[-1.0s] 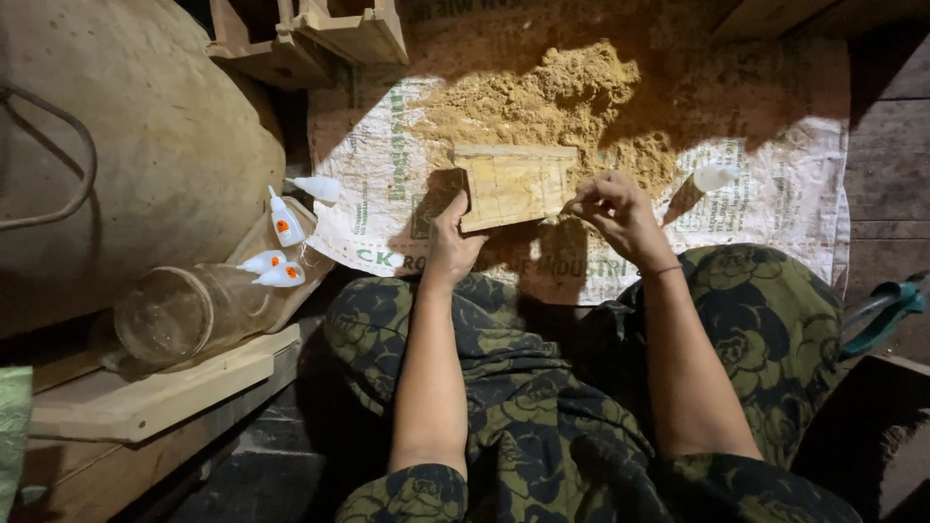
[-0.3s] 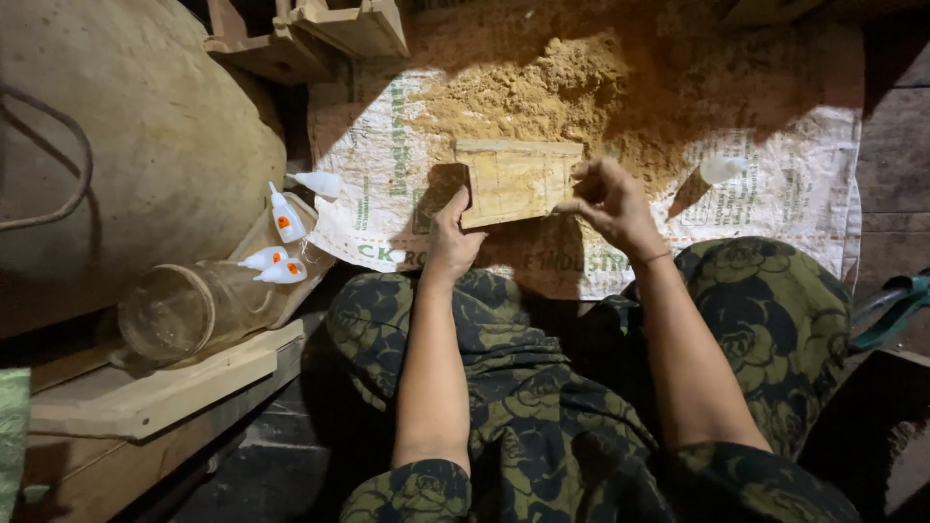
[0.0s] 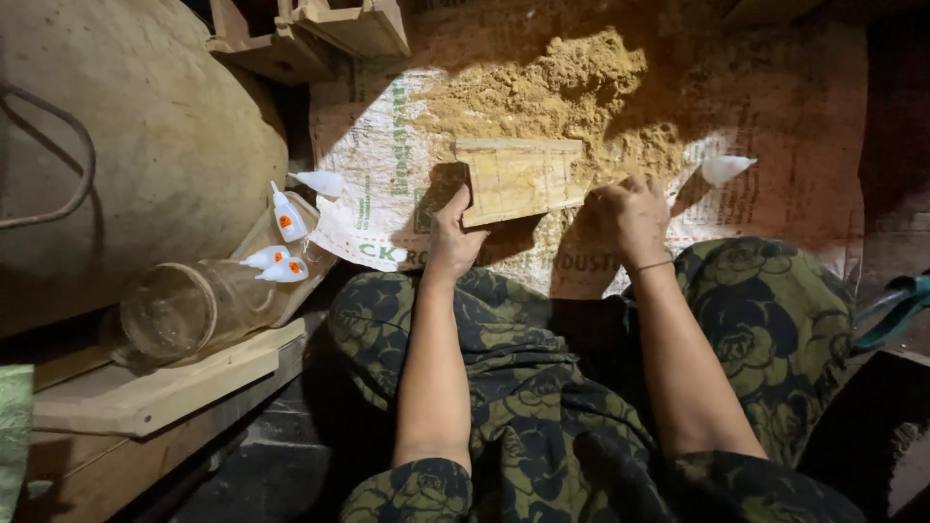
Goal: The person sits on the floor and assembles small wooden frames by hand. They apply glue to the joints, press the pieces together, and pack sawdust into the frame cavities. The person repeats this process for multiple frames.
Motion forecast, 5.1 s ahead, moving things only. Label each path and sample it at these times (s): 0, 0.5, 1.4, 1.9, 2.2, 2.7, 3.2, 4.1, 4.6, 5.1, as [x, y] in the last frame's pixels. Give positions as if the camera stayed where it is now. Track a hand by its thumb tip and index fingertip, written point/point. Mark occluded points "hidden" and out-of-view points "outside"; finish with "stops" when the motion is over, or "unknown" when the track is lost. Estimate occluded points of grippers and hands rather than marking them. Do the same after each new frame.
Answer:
right hand: [597, 198]/[597, 197] [579, 194]/[590, 191] [588, 204]/[591, 199] [582, 201]/[586, 196] [564, 212]/[582, 190] [566, 209]/[584, 183] [568, 217]/[588, 182] [574, 190]/[591, 168] [551, 206]/[584, 172] [620, 176]/[623, 183]

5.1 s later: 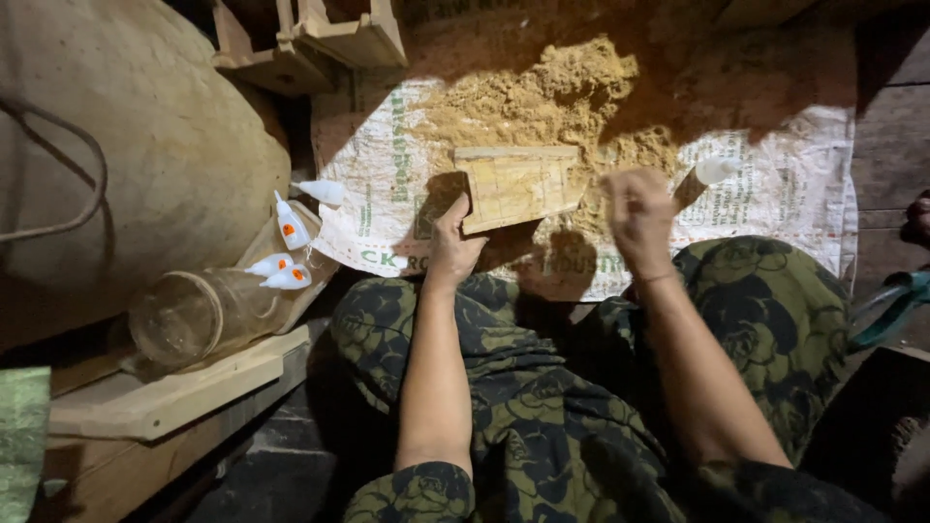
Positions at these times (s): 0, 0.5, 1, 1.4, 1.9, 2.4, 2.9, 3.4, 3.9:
white glue bottle: [713, 171] [716, 173] [659, 212] [622, 217] [617, 217] [614, 218] [531, 252] [504, 263] [494, 264]
left hand: [489, 230]/[478, 184] [513, 234]/[493, 191] [506, 236]/[486, 201] [506, 235]/[485, 200] [501, 236]/[482, 203] [503, 238]/[481, 198] [507, 239]/[479, 194] [493, 245]/[474, 199] [485, 242]/[475, 190]
right hand: [614, 177]/[618, 183] [697, 174]/[734, 152] [644, 217]/[651, 202] [608, 227]/[628, 207] [603, 227]/[625, 209] [599, 228]/[620, 211] [526, 263]/[534, 243] [514, 263]/[507, 255] [509, 264]/[500, 257]

